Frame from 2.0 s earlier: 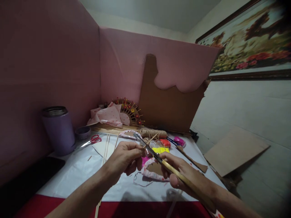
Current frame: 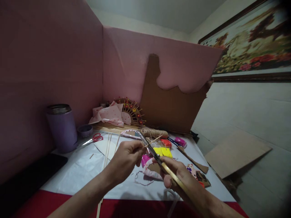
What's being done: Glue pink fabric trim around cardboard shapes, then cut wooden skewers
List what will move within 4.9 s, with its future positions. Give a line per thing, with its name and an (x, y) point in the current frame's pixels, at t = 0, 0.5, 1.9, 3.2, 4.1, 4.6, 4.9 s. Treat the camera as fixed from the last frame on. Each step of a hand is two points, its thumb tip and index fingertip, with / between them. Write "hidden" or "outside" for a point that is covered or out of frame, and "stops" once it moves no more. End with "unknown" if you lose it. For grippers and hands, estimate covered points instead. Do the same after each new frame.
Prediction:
large gold-handled scissors: (165, 167) (159, 168) (163, 169) (163, 172) (165, 171) (164, 176) (163, 172)
wooden skewer: (145, 147) (148, 148) (146, 149) (146, 148) (146, 148) (139, 156) (139, 154)
left hand: (146, 148)/(144, 159) (141, 155)/(144, 159) (148, 147)/(147, 156) (147, 149)/(140, 159) (145, 148)/(142, 158) (146, 156)/(139, 158) (146, 151)/(139, 154)
right hand: (159, 174)/(157, 172) (168, 180)/(151, 170) (157, 183)/(160, 175) (158, 192)/(156, 176) (159, 187)/(157, 178) (160, 197)/(158, 182) (157, 188)/(157, 175)

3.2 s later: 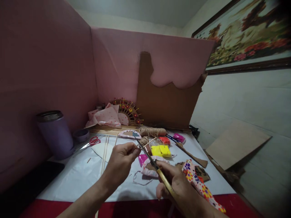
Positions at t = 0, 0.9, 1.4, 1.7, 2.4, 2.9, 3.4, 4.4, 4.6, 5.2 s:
large gold-handled scissors: (159, 171) (160, 170) (160, 175) (159, 171) (129, 177) (128, 183) stops
wooden skewer: (140, 149) (140, 148) (133, 158) (134, 155) (118, 129) (135, 141) (140, 148) (140, 149) (140, 150) (134, 148)
left hand: (141, 149)/(135, 160) (140, 149)/(137, 159) (140, 156)/(133, 159) (140, 151)/(134, 155) (120, 130)/(119, 138) (136, 144)/(135, 151) (140, 151)/(137, 154) (140, 151)/(135, 159) (139, 151)/(134, 160) (140, 149)/(138, 156)
right hand: (153, 192)/(152, 176) (154, 187)/(154, 177) (156, 197)/(154, 182) (152, 188)/(153, 175) (135, 188)/(133, 188) (145, 141)/(140, 135) (148, 145)/(148, 148) (146, 150)/(151, 157) (146, 150)/(151, 158) (153, 149)/(153, 153)

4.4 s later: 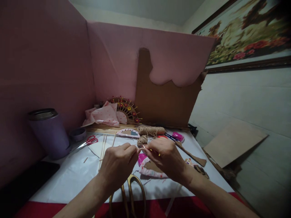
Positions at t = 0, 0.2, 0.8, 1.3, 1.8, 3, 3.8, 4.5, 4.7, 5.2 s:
wooden skewer: (138, 149) (138, 150) (132, 148) (128, 140) (122, 136) (122, 145) (114, 158) (114, 158) hidden hidden
long wooden skewer: hidden hidden hidden hidden hidden hidden (112, 152) (122, 144) (131, 142) (129, 142)
short skewer piece: hidden hidden hidden hidden hidden (137, 152) (145, 153) (142, 159) (139, 168) (137, 165)
pointed skewer tip piece: hidden hidden (153, 147) (144, 161) (134, 167) stops
left hand: (138, 151)/(133, 159) (137, 151)/(132, 160) (138, 148)/(136, 156) (134, 139)/(135, 140) (127, 133)/(125, 141) (131, 138)/(131, 147) (113, 152)/(111, 149) (127, 137)/(123, 142) (134, 140)/(130, 142) (133, 138)/(128, 140)
right hand: (145, 149)/(149, 156) (145, 150)/(149, 158) (151, 149)/(152, 153) (147, 164)/(146, 166) (140, 161)/(137, 165) (143, 168)/(147, 166) (144, 158)/(146, 165) (138, 161)/(143, 166) (137, 166)/(142, 171) (136, 172)/(142, 176)

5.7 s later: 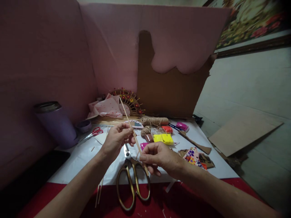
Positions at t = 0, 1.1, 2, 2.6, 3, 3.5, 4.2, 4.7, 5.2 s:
long wooden skewer: (132, 130) (127, 122) (120, 112) (123, 120) (125, 125) (125, 124) (128, 116) (125, 111) (114, 98)
short skewer piece: (140, 151) (137, 141) (136, 138) (135, 138) (135, 140) (135, 140) (137, 139) (133, 138) (118, 129)
left hand: (135, 128)/(132, 129) (141, 132)/(137, 138) (138, 130)/(137, 135) (137, 129)/(133, 134) (135, 130)/(132, 134) (137, 131)/(133, 135) (142, 132)/(143, 138) (134, 127)/(136, 133) (123, 119)/(125, 127)
right hand: (138, 157)/(145, 162) (139, 150)/(143, 156) (142, 143)/(143, 157) (143, 144)/(143, 156) (141, 154)/(143, 154) (144, 153)/(145, 156) (139, 151)/(142, 164) (136, 157)/(140, 167) (136, 185)/(130, 167)

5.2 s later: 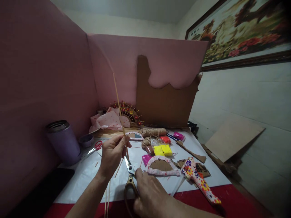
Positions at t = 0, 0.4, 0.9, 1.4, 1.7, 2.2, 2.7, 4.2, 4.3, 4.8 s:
large gold-handled scissors: (131, 177) (156, 166) (169, 167) (165, 166) (165, 165) (165, 166) (165, 166) (162, 164) (161, 164) (160, 168)
long wooden skewer: (121, 118) (125, 130) (141, 145) (144, 150) (144, 150) (149, 146) (149, 146) (151, 140) (153, 140) (149, 141)
short skewer piece: (126, 145) (124, 156) (128, 174) (127, 175) (127, 173) (130, 166) hidden hidden hidden hidden
left hand: (129, 136)/(131, 144) (129, 139)/(131, 146) (141, 154)/(142, 166) (143, 157)/(142, 170) (143, 156)/(141, 168) (143, 156)/(141, 168) (144, 155)/(141, 167) (142, 149)/(140, 155) (140, 150)/(141, 154) (141, 149)/(137, 159)
right hand: (142, 199)/(135, 181) (151, 196)/(151, 162) (177, 184)/(163, 172) (174, 182)/(159, 169) (176, 185)/(159, 170) (174, 180)/(161, 174) (159, 178)/(161, 174) (155, 179)/(160, 175) (155, 177)/(160, 175) (154, 184)/(157, 175)

